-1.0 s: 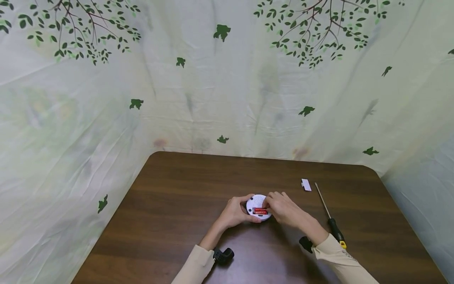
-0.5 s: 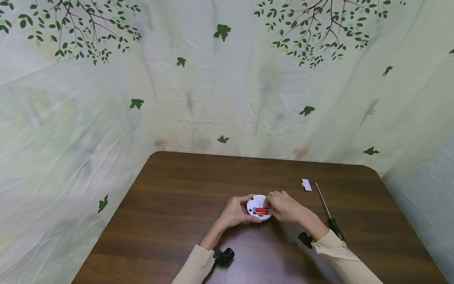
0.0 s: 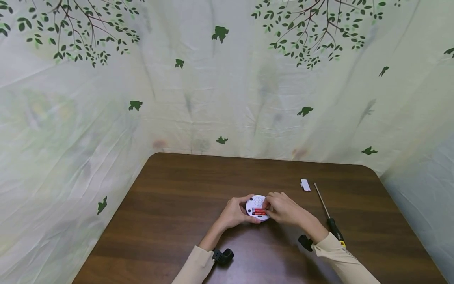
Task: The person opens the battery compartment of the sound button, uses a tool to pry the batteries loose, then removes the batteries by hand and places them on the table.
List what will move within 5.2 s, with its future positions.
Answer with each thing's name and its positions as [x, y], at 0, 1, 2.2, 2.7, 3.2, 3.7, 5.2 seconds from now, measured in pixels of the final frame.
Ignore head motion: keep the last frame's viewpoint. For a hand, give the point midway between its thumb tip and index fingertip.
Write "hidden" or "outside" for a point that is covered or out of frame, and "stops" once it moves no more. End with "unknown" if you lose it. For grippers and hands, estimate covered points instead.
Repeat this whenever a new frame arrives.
red battery: [260, 211] [339, 180] hidden [340, 189] stops
red battery: [260, 214] [260, 214] [260, 214] [260, 214] [259, 213] [259, 213] [327, 174]
right hand: [260, 210] [336, 184] [316, 169] [262, 196] [255, 211] [254, 213] [321, 176]

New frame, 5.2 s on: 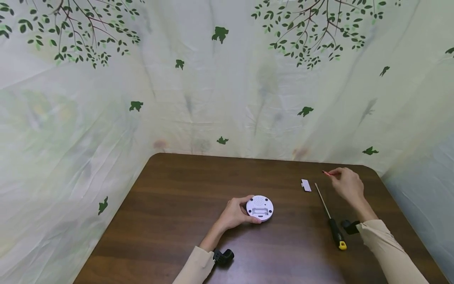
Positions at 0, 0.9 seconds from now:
red battery: [328, 174] [347, 188]
right hand: [322, 176] [344, 191]

